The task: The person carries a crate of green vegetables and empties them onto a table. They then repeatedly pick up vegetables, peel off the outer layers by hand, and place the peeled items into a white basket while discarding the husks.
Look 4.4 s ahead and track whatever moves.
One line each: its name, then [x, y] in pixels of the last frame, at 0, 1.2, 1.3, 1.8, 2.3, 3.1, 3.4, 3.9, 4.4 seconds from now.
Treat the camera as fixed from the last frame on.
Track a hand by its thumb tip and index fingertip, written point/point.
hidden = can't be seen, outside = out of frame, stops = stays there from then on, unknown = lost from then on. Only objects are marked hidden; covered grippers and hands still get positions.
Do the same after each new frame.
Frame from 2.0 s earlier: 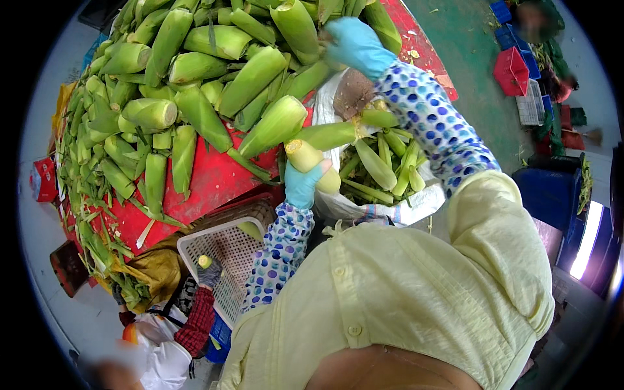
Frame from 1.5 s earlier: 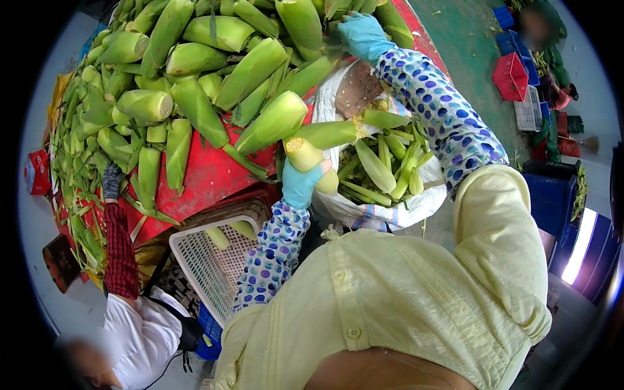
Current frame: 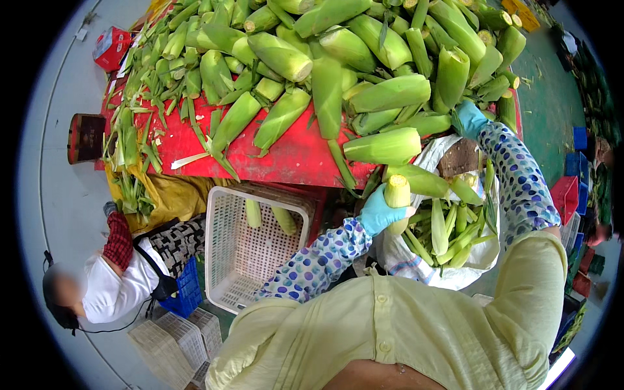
small knife: hidden [460, 210] [456, 224] [441, 249] [449, 243] [435, 244] [430, 238] [461, 256] [447, 253]
pale husked ear of corn: [397, 203] [432, 238] [436, 245] [450, 271] [455, 273] [444, 267] [446, 267] [446, 264] [445, 275]
left hand: [413, 211]/[405, 189] [429, 241]/[430, 214] [431, 250]/[433, 224] [439, 270]/[441, 257] [440, 277]/[445, 250] [439, 263]/[437, 248] [442, 262]/[439, 246] [439, 257]/[438, 241] [439, 271]/[441, 248]
right hand: [450, 114]/[447, 112] [462, 232]/[464, 210] [457, 248]/[462, 226] [447, 266]/[450, 252] [448, 253]/[449, 246] [441, 258]/[443, 250] [435, 252]/[437, 245] [456, 262]/[458, 255] [456, 268]/[453, 253]

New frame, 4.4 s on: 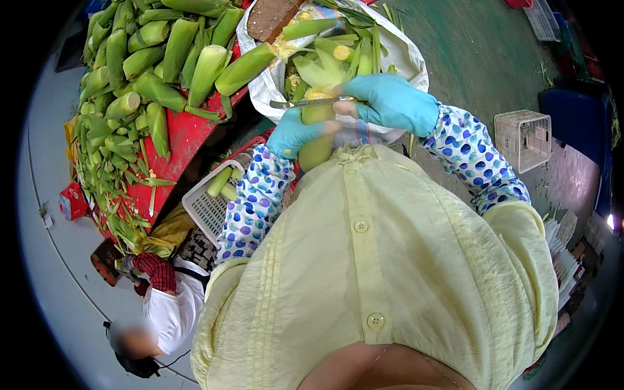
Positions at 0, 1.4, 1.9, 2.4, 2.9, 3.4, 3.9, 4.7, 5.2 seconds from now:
small knife: [320, 101] [321, 93] [324, 90] [313, 92] [312, 91] [356, 89] [347, 91] [295, 98] [331, 54]
pale husked ear of corn: [317, 129] [314, 112] [299, 108] [283, 111] [263, 114] [229, 177] [220, 193] hidden hidden
green ear of corn: [244, 69] [244, 69] [244, 69] [244, 69] [244, 69] [244, 69] [244, 69] [269, 72] [281, 88]
left hand: [335, 126]/[332, 99] [337, 112]/[327, 91] [319, 105]/[295, 91] [306, 105]/[280, 99] [291, 105]/[265, 102] [247, 171]/[232, 169] [236, 150]/[226, 146] [253, 50]/[283, 44] [259, 65]/[287, 53]
right hand: [345, 108]/[339, 94] [349, 103]/[344, 86] [343, 100]/[341, 83] [327, 104]/[329, 89] [324, 109]/[330, 93] [348, 92]/[357, 93] [336, 96]/[344, 92] [308, 114]/[305, 68] [304, 112]/[288, 74]

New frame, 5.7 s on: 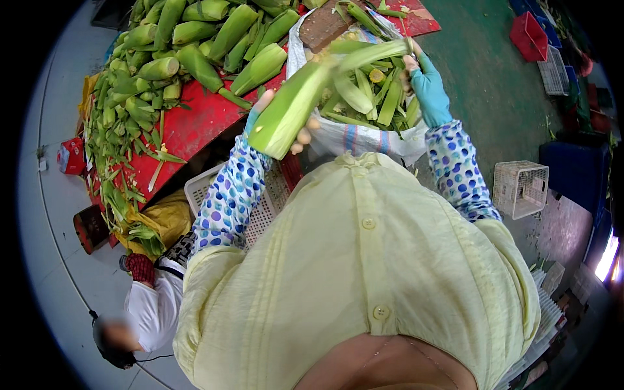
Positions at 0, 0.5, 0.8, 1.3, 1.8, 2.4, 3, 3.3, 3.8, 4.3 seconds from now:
small knife: [409, 51] [347, 108] [363, 107] [400, 73] [361, 86] [349, 91] [338, 105] [336, 98] [413, 58] [329, 108]
green ear of corn: [290, 109] [304, 91] [312, 92] [316, 126] [252, 213] hidden hidden hidden hidden hidden
green ear of corn: [259, 68] [259, 68] [259, 68] [259, 68] [259, 68] [256, 70] [324, 85] [335, 101] [283, 119] [292, 92]
left hand: [266, 83]/[314, 91] [288, 81]/[316, 73] [295, 87]/[314, 71] [304, 113]/[314, 106] [236, 194]/[238, 194] [256, 47]/[273, 40] [300, 66]/[329, 62] [313, 80]/[338, 77] [263, 97]/[306, 94] [276, 86]/[298, 70]
right hand: [402, 64]/[406, 45] [350, 115]/[341, 99] [371, 111]/[364, 122] [401, 82]/[400, 66] [354, 91]/[357, 69] [346, 100]/[353, 81] [355, 117]/[354, 72] [352, 121]/[351, 81] [410, 63]/[411, 52] [332, 122]/[330, 93]

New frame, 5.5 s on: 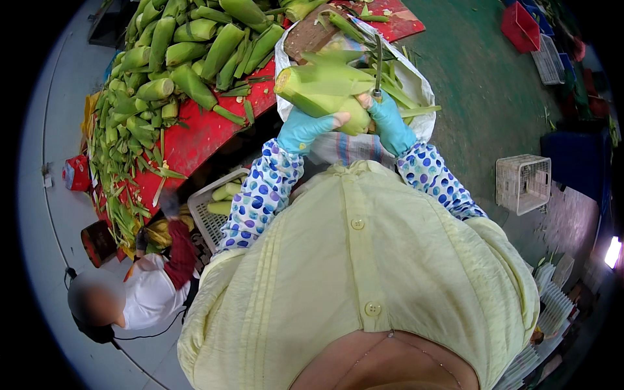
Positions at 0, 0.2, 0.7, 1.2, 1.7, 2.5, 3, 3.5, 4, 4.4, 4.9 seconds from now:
small knife: [378, 74] [375, 75] [396, 62] [388, 70] [354, 93] [263, 28] [214, 47] [305, 104] [348, 71] [377, 52] [312, 104]
green ear of corn: [322, 98] [332, 106] [325, 90] [304, 106] [303, 104] [260, 220] hidden hidden hidden hidden hidden
green ear of corn: [221, 52] [221, 52] [221, 52] [221, 52] [221, 52] [221, 52] [211, 54] [292, 83] [319, 97] [286, 101] [309, 98]
left hand: [345, 117]/[338, 86] [344, 133]/[342, 98] [304, 87]/[314, 77] [297, 98]/[297, 83] [304, 100]/[293, 82] [241, 206]/[240, 210] [233, 94]/[233, 86] [272, 68]/[298, 60] [298, 81]/[321, 77] [258, 97]/[300, 85] [280, 86]/[313, 76]
right hand: [363, 92]/[354, 84] [355, 94]/[355, 89] [362, 87]/[370, 75] [379, 89]/[394, 75] [348, 107]/[357, 104] [275, 40]/[276, 30] [225, 68]/[228, 44] [316, 116]/[314, 66] [355, 88]/[348, 71] [370, 79]/[379, 46] [320, 125]/[317, 84]

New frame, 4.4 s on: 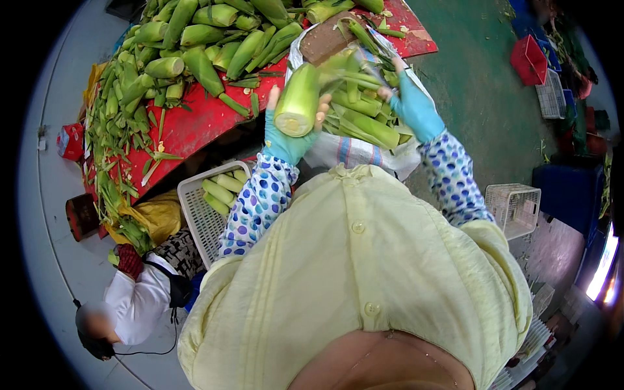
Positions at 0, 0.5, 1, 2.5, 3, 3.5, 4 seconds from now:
small knife: [392, 66] [324, 106] [401, 51] [400, 77] [290, 88] [249, 97] [260, 74]
green ear of corn: [297, 99] [320, 100] [292, 107] [289, 118] [268, 115] [232, 130] [233, 128]
left hand: [271, 91]/[313, 86] [293, 84]/[326, 79] [279, 96]/[308, 97] [296, 114]/[294, 101] [268, 125]/[271, 113] [252, 137]/[244, 118] [233, 139]/[240, 116]
right hand: [382, 91]/[394, 61] [330, 127]/[332, 87] [388, 56]/[392, 44] [390, 98]/[398, 72] [285, 119]/[286, 114] [245, 125]/[245, 116] [253, 109]/[255, 108]

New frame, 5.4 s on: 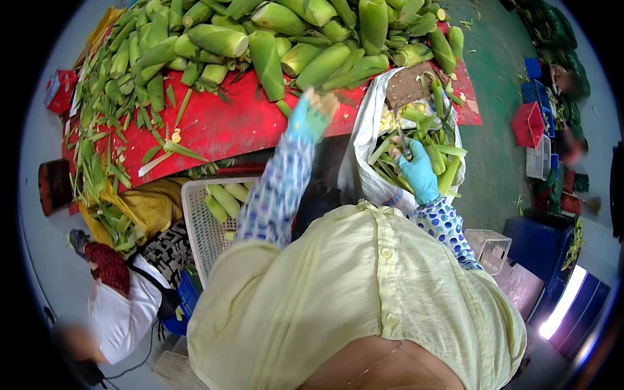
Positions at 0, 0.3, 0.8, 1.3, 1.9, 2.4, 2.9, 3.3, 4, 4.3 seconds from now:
small knife: [403, 139] [407, 156] [421, 119] [432, 176] [453, 128] [428, 151] [429, 153] [463, 151] [447, 136] [429, 127]
green ear of corn: [323, 66] [320, 65] [374, 125] [425, 179] [418, 192] [411, 165] [409, 175] [420, 165] [256, 201] [246, 231]
left hand: [303, 93]/[318, 98] [303, 65]/[315, 78] [342, 98]/[356, 101] [415, 136]/[428, 146] [408, 157]/[420, 173] [410, 169]/[408, 158] [406, 204]/[410, 170] [411, 178]/[405, 147] [258, 187]/[265, 184] [246, 202]/[246, 201]
right hand: [393, 152]/[394, 144] [397, 168]/[400, 161] [416, 131]/[384, 121] [430, 189]/[432, 161] [445, 147]/[444, 140] [413, 169]/[405, 154] [409, 179]/[405, 159] [440, 180]/[439, 159] [435, 149]/[436, 140] [418, 142]/[418, 134]

